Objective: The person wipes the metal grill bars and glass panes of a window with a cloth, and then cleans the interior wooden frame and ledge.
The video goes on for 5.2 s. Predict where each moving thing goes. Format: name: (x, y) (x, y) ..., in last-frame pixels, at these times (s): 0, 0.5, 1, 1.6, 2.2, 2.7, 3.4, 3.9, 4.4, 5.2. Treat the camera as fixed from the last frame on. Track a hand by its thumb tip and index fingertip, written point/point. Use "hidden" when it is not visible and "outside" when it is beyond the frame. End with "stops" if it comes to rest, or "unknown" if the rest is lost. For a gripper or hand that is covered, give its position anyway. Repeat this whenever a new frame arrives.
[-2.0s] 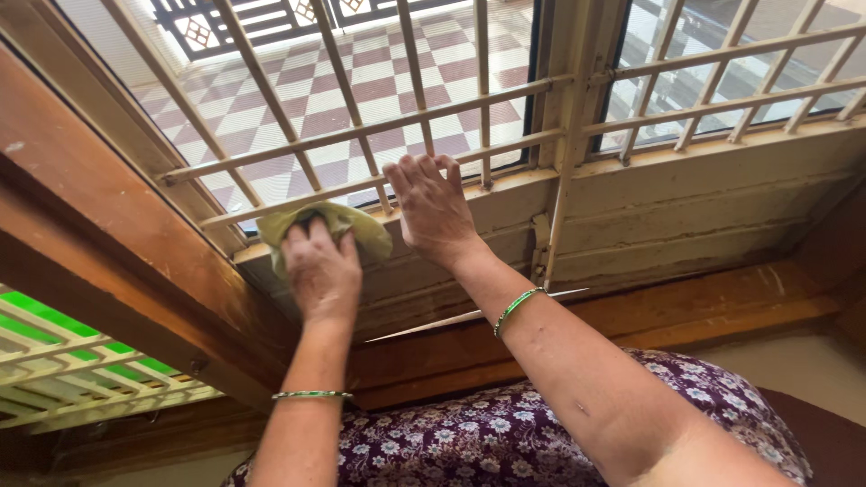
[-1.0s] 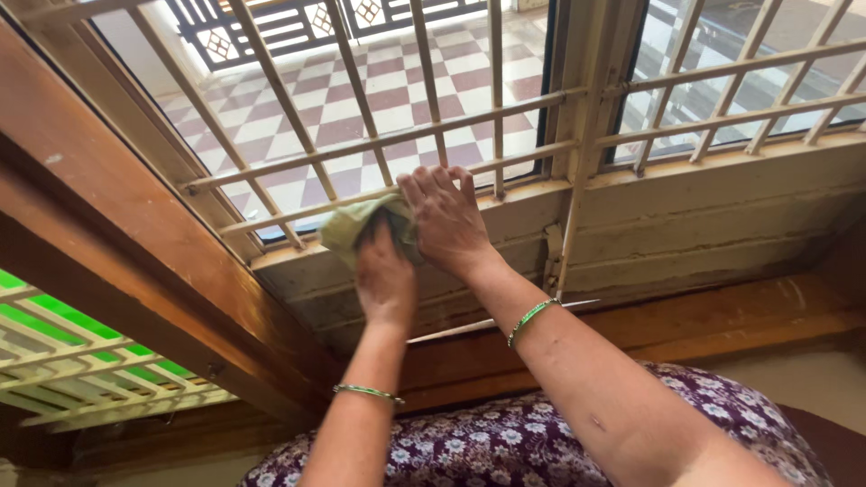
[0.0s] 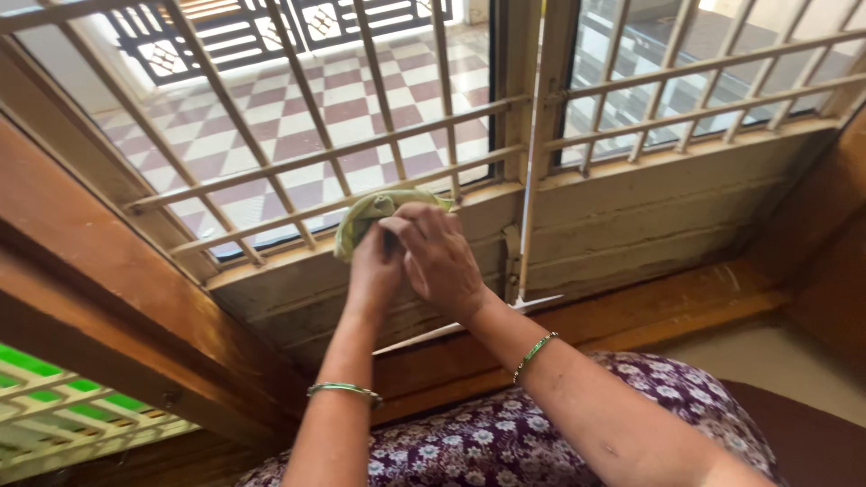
light green cloth: (383, 214) (386, 218) (398, 213) (406, 216) (471, 205) (506, 203) (514, 195) (544, 207) (523, 203) (523, 207)
left hand: (398, 242)/(393, 221) (327, 242)/(315, 222) (352, 231)/(351, 212) (353, 206)/(359, 210) (365, 198)/(372, 214) (371, 198)/(370, 215) (372, 199)/(370, 209) (376, 200)/(370, 202) (382, 211)/(371, 203) (334, 252)/(318, 235)
right hand: (412, 251)/(389, 217) (392, 265)/(372, 230) (407, 244)/(394, 222) (427, 225)/(430, 203) (434, 239)/(440, 215) (487, 225)/(504, 202) (483, 217)/(499, 186) (531, 215)/(547, 202) (489, 233)/(508, 216) (502, 234)/(525, 197)

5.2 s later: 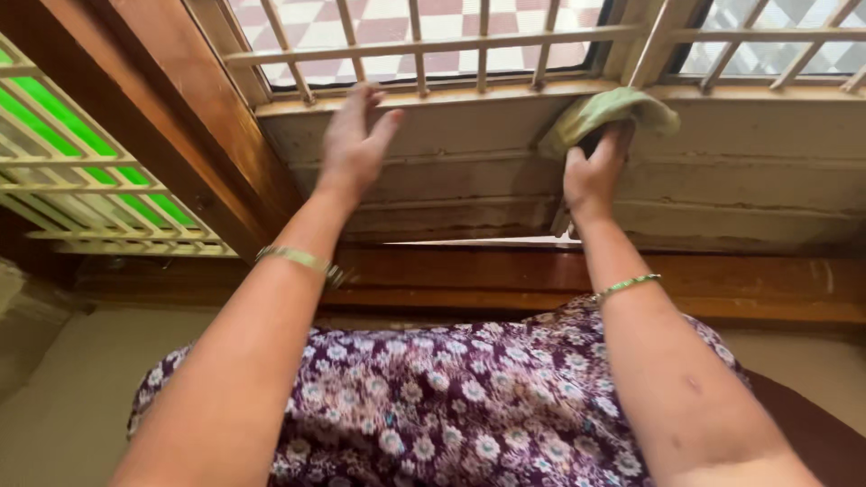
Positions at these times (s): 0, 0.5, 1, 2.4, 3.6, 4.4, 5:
light green cloth: (612, 118) (504, 133) (333, 151) (426, 172) (341, 135) (551, 164) (394, 206)
left hand: (394, 114)/(372, 92) (338, 179)/(320, 158) (340, 198)/(313, 175) (314, 205)/(292, 184) (313, 209)/(284, 175) (369, 220)/(316, 185) (348, 213)/(314, 198)
right hand: (577, 146)/(617, 107) (483, 139)/(501, 110) (345, 184)/(338, 159) (437, 196)/(434, 172) (355, 197)/(344, 151) (526, 201)/(564, 167) (381, 245)/(383, 206)

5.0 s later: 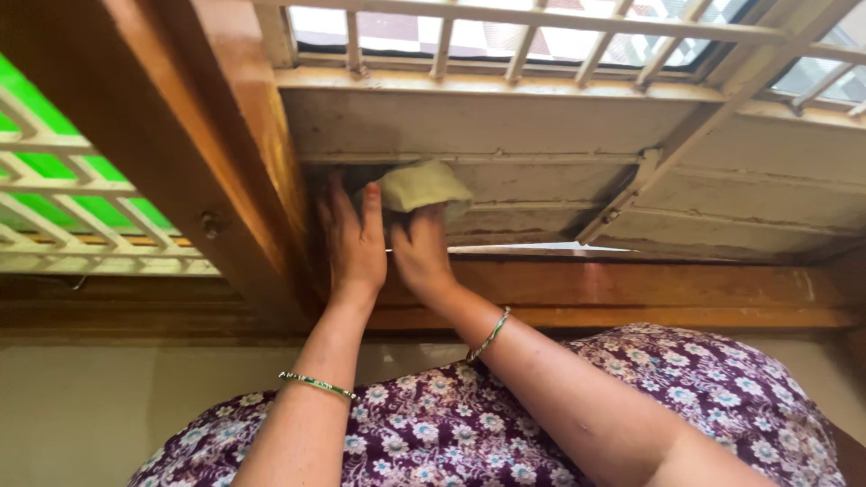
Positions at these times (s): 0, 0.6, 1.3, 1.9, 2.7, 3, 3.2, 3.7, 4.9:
light green cloth: (422, 188) (453, 189) (369, 167) (607, 172) (387, 196) (545, 209) (571, 204) (531, 219) (504, 213)
left hand: (375, 190)/(337, 170) (360, 169)/(329, 167) (348, 176)/(319, 167) (359, 186)/(330, 185) (349, 176)/(321, 172) (374, 191)/(344, 191) (378, 200)/(349, 199) (365, 200)/(351, 212) (351, 195)/(356, 204)
right hand: (403, 229)/(410, 187) (450, 207)/(450, 181) (364, 194)/(351, 196) (613, 161)/(610, 148) (362, 258)/(360, 233) (531, 231)/(538, 203) (548, 226)/(570, 199) (528, 220)/(535, 216) (470, 205)/(468, 198)

